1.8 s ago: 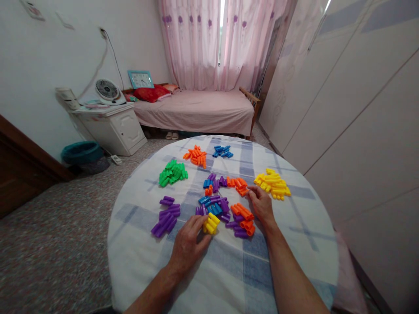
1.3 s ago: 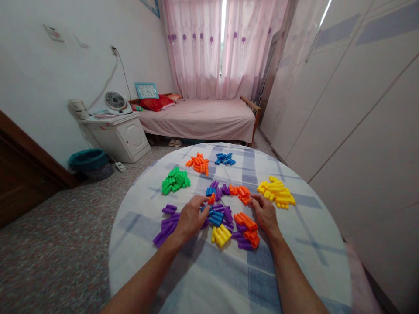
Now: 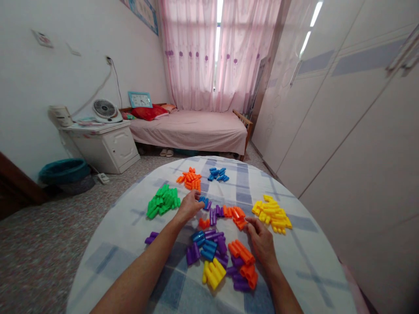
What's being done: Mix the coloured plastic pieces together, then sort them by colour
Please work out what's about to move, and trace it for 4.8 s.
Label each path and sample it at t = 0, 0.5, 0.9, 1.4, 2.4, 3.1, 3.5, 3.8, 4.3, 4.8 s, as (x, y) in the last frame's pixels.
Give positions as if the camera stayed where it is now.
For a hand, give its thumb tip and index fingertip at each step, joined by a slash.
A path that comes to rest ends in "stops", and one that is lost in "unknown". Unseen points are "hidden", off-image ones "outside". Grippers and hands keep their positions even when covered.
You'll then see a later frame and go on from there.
small blue two-tube piece: (204, 201) (219, 187) stops
small purple tube piece: (208, 206) (208, 206) (208, 205) (174, 219) (160, 236) (160, 235) hidden hidden hidden hidden
purple three-tube piece: (192, 254) (192, 254) (192, 254) (192, 254) (192, 254) (166, 248) (147, 244) (146, 249) (138, 261) (138, 261)
long purple tube piece: (211, 234) (211, 234) (211, 234) (211, 234) (211, 234) (211, 234) (211, 234) (211, 234) (199, 231) (187, 229)
left hand: (202, 205)/(201, 196) (214, 186)/(212, 181) (204, 212)/(211, 206) (174, 224)/(182, 211) (163, 266)/(167, 239) (198, 263)/(203, 247) (157, 244)/(155, 230) (149, 248)/(149, 235) (223, 252)/(223, 236) (192, 237)/(188, 227)

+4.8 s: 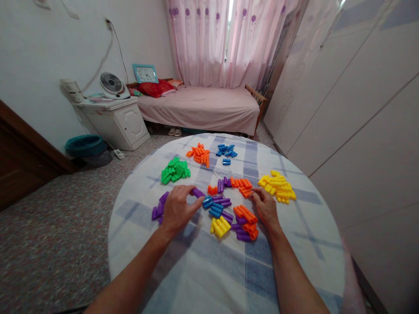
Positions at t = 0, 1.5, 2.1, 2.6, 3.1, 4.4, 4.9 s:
long purple tube piece: (197, 193) hidden (200, 196) (200, 196) (181, 187) (158, 193) (158, 193)
short purple tube piece: (221, 186) (226, 176) (174, 185) hidden hidden (173, 190) (173, 190)
yellow tube piece: (222, 227) (222, 227) (222, 227) (222, 227) (222, 227) (230, 216) (214, 204)
blue three-tube piece: (216, 210) (216, 210) (216, 210) (216, 210) (216, 210) (226, 200) (220, 190)
blue two-tube piece: (208, 202) (208, 202) (208, 202) (208, 202) (208, 202) hidden (209, 192)
long orange tube piece: (245, 214) (245, 214) (245, 214) (245, 214) (245, 214) (245, 214) (242, 194)
left hand: (202, 198)/(198, 191) (226, 180)/(227, 174) (175, 189)/(178, 182) (190, 196)/(191, 187) (179, 193)/(182, 185) (240, 219)/(237, 198) (244, 206)/(249, 203)

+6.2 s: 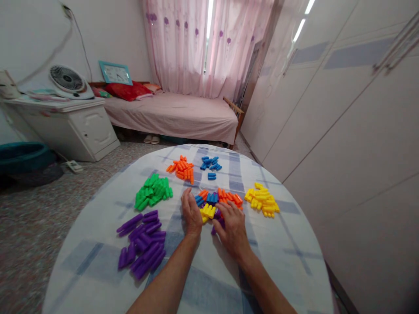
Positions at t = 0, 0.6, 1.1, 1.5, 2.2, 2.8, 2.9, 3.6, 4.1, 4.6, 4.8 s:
yellow tube piece: (209, 211) (244, 185) (246, 188) (248, 187) (248, 187) (248, 187) (248, 187) hidden hidden hidden hidden
yellow tube piece: (204, 217) (204, 217) (204, 217) (200, 208) (256, 182) (260, 188) (260, 188) hidden hidden hidden hidden
blue three-tube piece: (212, 198) (212, 198) (212, 198) (212, 198) (212, 198) (212, 198) (212, 198) (211, 194) (216, 169) stops
left hand: (190, 195)/(192, 188) (189, 194)/(191, 187) (188, 194)/(190, 187) (186, 194)/(189, 188) (185, 195)/(189, 188) (199, 197)/(198, 189) (200, 198)/(199, 189) (199, 197)/(198, 189) (194, 194)/(196, 188) unknown
right hand: (216, 220)/(215, 206) (242, 189)/(243, 184) (239, 190)/(238, 186) (201, 220)/(199, 216) (258, 184)/(256, 181) (239, 201)/(238, 194) (235, 203)/(235, 195) (212, 196)/(210, 190) (217, 172)/(218, 166) (201, 207)/(194, 200) (199, 200)/(195, 194)

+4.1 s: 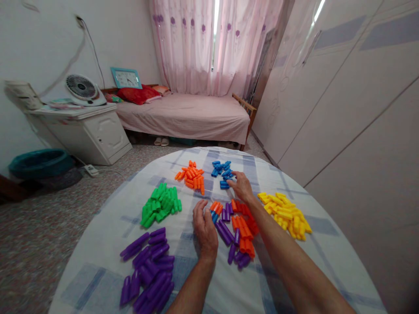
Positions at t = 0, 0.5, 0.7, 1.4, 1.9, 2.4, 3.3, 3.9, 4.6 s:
blue two-tube piece: (214, 216) (211, 219) (209, 213) (231, 188) (239, 179) stops
small orange tube piece: (216, 208) (216, 208) (216, 208) (216, 208) (216, 208) (216, 208) (219, 202) (187, 171) hidden
right hand: (230, 180)/(231, 173) (214, 225)/(205, 216) (211, 218)/(206, 210) (230, 184)/(229, 184) (250, 191)/(247, 187) (260, 219)/(256, 210) (258, 222)/(255, 212) stops

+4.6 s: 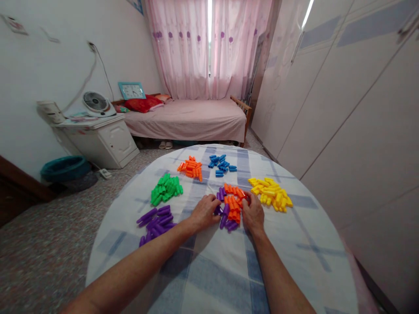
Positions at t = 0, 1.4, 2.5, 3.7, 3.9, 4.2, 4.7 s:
purple two-tube piece: (217, 210) (146, 223) (146, 223) hidden hidden hidden hidden
small purple tube piece: (221, 194) (221, 194) (221, 194) (221, 194) (221, 194) (222, 193) (166, 215)
left hand: (218, 216)/(222, 208) (222, 223)/(231, 211) (217, 232)/(213, 215) (192, 213)/(191, 202) (218, 205)/(220, 194) (224, 200)/(225, 192) (172, 222)/(171, 205)

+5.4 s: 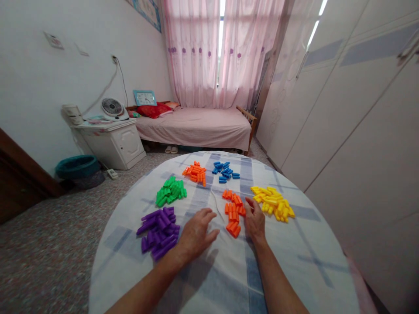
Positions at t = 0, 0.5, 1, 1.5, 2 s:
orange stepped tube piece: (233, 229) (230, 217) (199, 164) (196, 168) (196, 168)
left hand: (216, 229)/(217, 216) (228, 223)/(226, 214) (198, 168)/(197, 165) (227, 201)/(233, 194) (227, 200)/(230, 193)
right hand: (247, 204)/(245, 199) (252, 203)/(248, 199) (248, 204)/(247, 200) (256, 202)/(251, 200) (255, 202)/(251, 200)

